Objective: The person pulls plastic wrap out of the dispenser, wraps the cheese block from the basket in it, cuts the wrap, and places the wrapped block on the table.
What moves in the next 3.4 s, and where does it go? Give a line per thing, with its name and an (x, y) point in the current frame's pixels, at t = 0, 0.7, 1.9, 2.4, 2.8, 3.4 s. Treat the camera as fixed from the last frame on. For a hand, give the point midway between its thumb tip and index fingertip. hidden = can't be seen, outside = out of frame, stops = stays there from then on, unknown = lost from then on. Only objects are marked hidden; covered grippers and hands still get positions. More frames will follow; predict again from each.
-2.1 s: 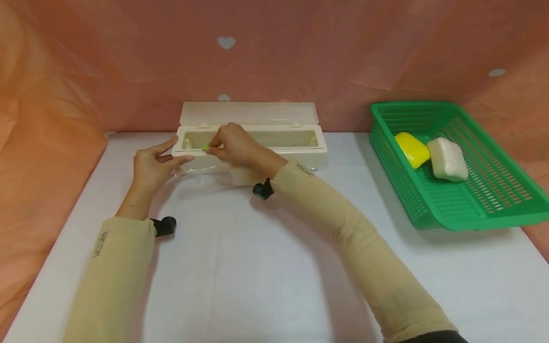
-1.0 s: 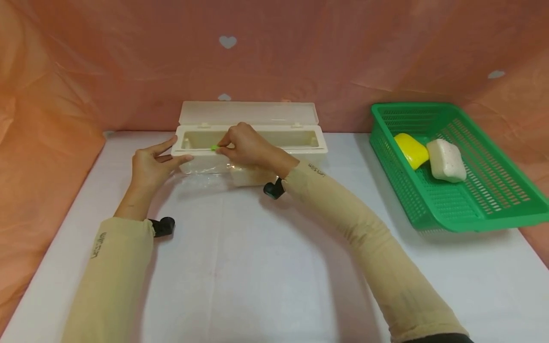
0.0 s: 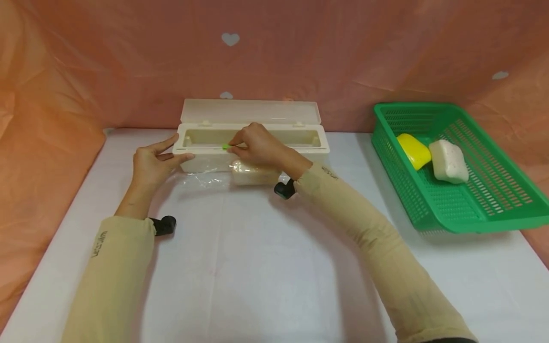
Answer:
green sliding cutter tab: (226, 148) (231, 147) (210, 147) (218, 147) (225, 146) (247, 145)
left hand: (180, 144) (181, 144) (190, 143) (195, 149) stops
right hand: (224, 149) (230, 148) (208, 149) (214, 148) (222, 148) (245, 148)

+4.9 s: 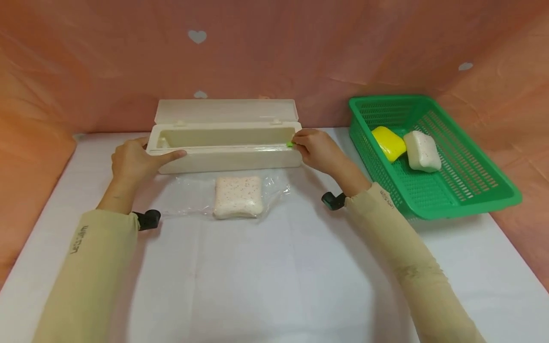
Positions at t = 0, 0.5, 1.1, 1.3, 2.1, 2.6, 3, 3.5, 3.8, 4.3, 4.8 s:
white speckled cheese block: (238, 197) (238, 197) (238, 197) (238, 197) (240, 198) (243, 209) (246, 201) (248, 194) (249, 195) (244, 199) (236, 201)
clear plastic wrap sheet: (226, 196) (226, 196) (226, 196) (226, 196) (237, 197) (242, 203) (244, 198) (243, 196) (244, 196) (240, 200) (232, 202)

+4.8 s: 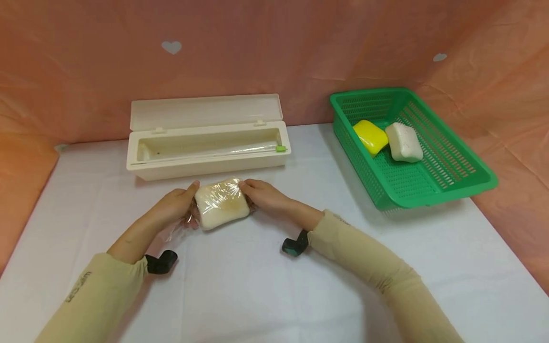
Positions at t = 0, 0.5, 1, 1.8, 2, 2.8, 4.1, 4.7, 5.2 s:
white speckled cheese block: (222, 204) (211, 206) (199, 210) (198, 210) (198, 210) (199, 209) (207, 219) (218, 220) (218, 219)
clear plastic wrap sheet: (218, 205) (207, 207) (196, 211) (195, 211) (195, 211) (192, 210) (208, 225) (218, 227) (218, 226)
left hand: (194, 198) (182, 202) (170, 209) (141, 213) (139, 220) (118, 207) (181, 208) (192, 205) (195, 202)
right hand: (234, 190) (223, 190) (224, 199) (241, 192) (243, 194) (248, 177) (215, 212) (229, 205) (226, 200)

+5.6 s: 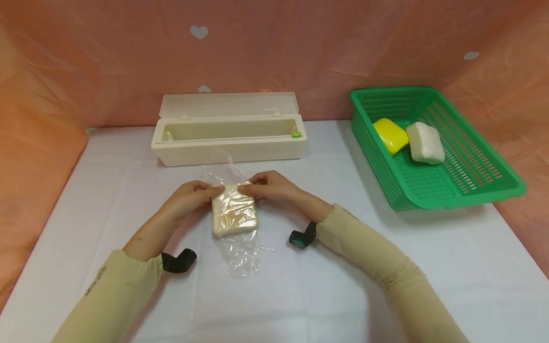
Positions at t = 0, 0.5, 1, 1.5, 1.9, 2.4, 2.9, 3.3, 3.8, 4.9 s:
clear plastic wrap sheet: (234, 214) (235, 214) (233, 213) (233, 216) (233, 214) (231, 215) (234, 224) (234, 227) (232, 227) (231, 205)
left hand: (216, 190) (219, 186) (226, 186) (226, 186) (222, 187) (221, 186) (220, 187) (221, 202) (214, 206) (224, 214)
right hand: (241, 189) (238, 187) (232, 184) (233, 184) (235, 183) (235, 184) (235, 187) (238, 197) (242, 202) (238, 210)

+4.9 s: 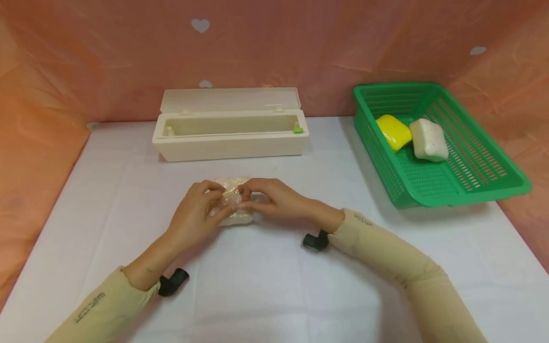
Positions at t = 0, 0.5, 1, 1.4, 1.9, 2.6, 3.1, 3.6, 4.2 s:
white speckled cheese block: (232, 201) (233, 200) (234, 197) (233, 192) (234, 190) (231, 184) (229, 189) (222, 190) (199, 194)
clear plastic wrap sheet: (232, 201) (233, 200) (234, 197) (233, 192) (234, 190) (231, 184) (229, 189) (222, 190) (199, 194)
left hand: (225, 210) (224, 205) (230, 205) (222, 199) (227, 197) (219, 179) (205, 176) (198, 177) (185, 183)
right hand: (239, 207) (236, 200) (240, 191) (241, 181) (240, 179) (246, 169) (238, 182) (234, 181) (213, 180)

